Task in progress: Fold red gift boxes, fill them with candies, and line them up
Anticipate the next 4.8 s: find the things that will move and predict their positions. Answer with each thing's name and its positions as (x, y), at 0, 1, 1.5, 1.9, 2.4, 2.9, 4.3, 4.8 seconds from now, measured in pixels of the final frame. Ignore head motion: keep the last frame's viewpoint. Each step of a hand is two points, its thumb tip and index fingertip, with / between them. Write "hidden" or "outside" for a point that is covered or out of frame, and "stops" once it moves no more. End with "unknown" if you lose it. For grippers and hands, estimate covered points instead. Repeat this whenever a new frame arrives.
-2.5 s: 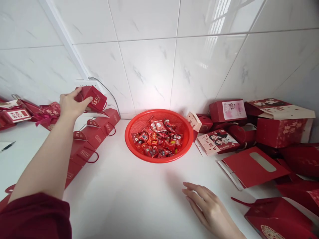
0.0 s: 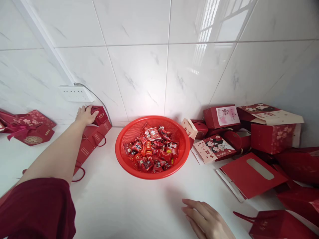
red gift box with white interior and cord handle: (282, 226) (277, 224) (225, 191) (197, 190) (186, 197) (180, 197) (175, 204) (184, 217)
left hand: (100, 111)/(92, 105) (177, 218)/(185, 197) (177, 214)/(184, 194) (176, 216)/(182, 196) (187, 206)/(185, 201) (173, 201)/(158, 221) (176, 228)/(164, 221) outside
right hand: (193, 217)/(184, 212) outside outside/(301, 232) (231, 196)/(222, 178) (207, 192)/(197, 173) (198, 191)/(203, 190) (182, 231)/outside (184, 191)/(178, 184)

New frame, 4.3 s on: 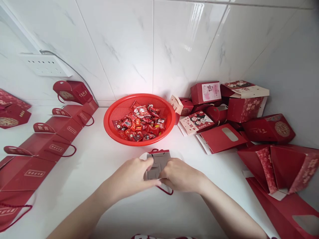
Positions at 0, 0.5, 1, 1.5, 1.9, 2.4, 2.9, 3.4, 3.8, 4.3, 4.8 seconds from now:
red gift box with white interior and cord handle: (159, 167) (166, 174) (165, 177) (161, 170) (161, 167) (158, 166) (157, 170) stops
left hand: (157, 178)/(148, 175) (152, 186)/(145, 194) (165, 193)/(151, 185) (157, 187)/(147, 181) (156, 185)/(148, 180) (155, 183)/(149, 180) (129, 124)/(129, 123) (140, 116)/(139, 120) (135, 126)/(131, 127) (138, 138)/(136, 136) (143, 125)/(144, 124)
right hand: (163, 180)/(168, 185) (165, 154)/(160, 150) (160, 156)/(165, 165) (166, 144)/(156, 154) (168, 141)/(153, 152) (168, 141)/(158, 147) (172, 136)/(167, 140) (169, 137)/(165, 142) stops

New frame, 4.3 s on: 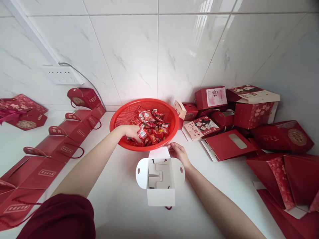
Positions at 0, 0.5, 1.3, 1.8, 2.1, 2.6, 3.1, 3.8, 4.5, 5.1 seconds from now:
red and white candy packet with black lettering: (146, 116) (146, 116) (146, 116) (146, 116) (146, 116) (144, 122) (157, 141) (163, 146) (167, 143) (148, 118)
left hand: (142, 142)/(140, 140) (148, 130)/(148, 128) (140, 115)/(142, 113) (135, 127)/(141, 119) (136, 129)/(138, 123) (149, 127)/(147, 123) (160, 143)/(167, 141) (168, 155)/(168, 153) unknown
right hand: (172, 143)/(168, 149) (171, 143)/(168, 148) (171, 143)/(168, 149) (171, 143)/(168, 149) (171, 143)/(168, 148) (184, 134)/(178, 139) (166, 139)/(162, 136) (169, 143)/(171, 147) (167, 146)/(167, 141) (152, 112)/(153, 111)

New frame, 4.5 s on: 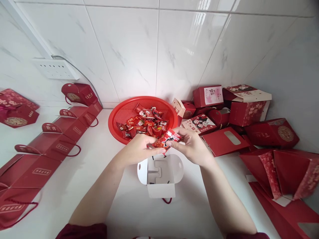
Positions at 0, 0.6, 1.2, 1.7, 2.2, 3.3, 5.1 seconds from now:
red and white candy packet with black lettering: (168, 139) (147, 115) (142, 127) (142, 127) (142, 127) (155, 129) hidden
right hand: (167, 142)/(167, 137) (151, 109)/(151, 109) (143, 106)/(143, 115) (146, 122)/(149, 124) (143, 115)/(141, 120) (155, 122)/(156, 120) unknown

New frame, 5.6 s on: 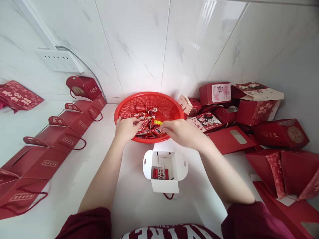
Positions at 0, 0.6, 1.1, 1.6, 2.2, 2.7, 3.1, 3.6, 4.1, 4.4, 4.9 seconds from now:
small red and yellow candy: hidden hidden hidden hidden (160, 129) (161, 122) (162, 129) (167, 126) (165, 125) (166, 127) (163, 136)
left hand: (142, 122)/(141, 123) (143, 122)/(140, 127) (142, 122)/(139, 128) (142, 122)/(139, 127) (143, 123)/(139, 129) (149, 116)/(151, 121) (163, 127)/(162, 141) (164, 130)/(166, 138) (161, 127)/(161, 136) (161, 129)/(156, 138) (157, 133)/(158, 134)
right hand: (164, 131)/(158, 135) (164, 121)/(164, 118) (164, 124)/(164, 121) (158, 140)/(161, 140) (154, 124)/(155, 127) (165, 124)/(162, 117) (168, 131)/(167, 133) (169, 130)/(165, 122) (176, 118)/(167, 121) (173, 121)/(171, 125) (172, 140)/(170, 138)

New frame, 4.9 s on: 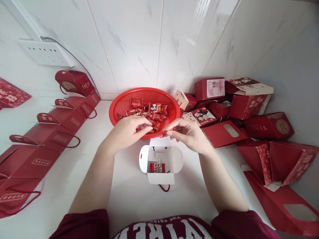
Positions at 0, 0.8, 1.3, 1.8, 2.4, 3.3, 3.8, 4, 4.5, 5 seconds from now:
small red and yellow candy: (159, 131) (156, 158) stops
small orange-red candy: hidden hidden hidden (151, 121) (160, 125) hidden hidden hidden hidden hidden
left hand: (152, 128)/(153, 129) (136, 130)/(138, 128) (142, 134)/(144, 133) (141, 126)/(142, 126) (157, 120)/(153, 128) (117, 118)/(116, 113) (116, 118)/(116, 114) (116, 118)/(116, 113) (118, 119)/(118, 115) (119, 118)/(119, 115)
right hand: (167, 133)/(165, 132) (157, 151)/(154, 153) (152, 129)/(155, 127) (153, 125)/(153, 123) (157, 131)/(155, 122) (126, 127)/(125, 126) (139, 128)/(134, 127) (145, 122)/(141, 123) (150, 113)/(148, 115) (151, 125)/(144, 121)

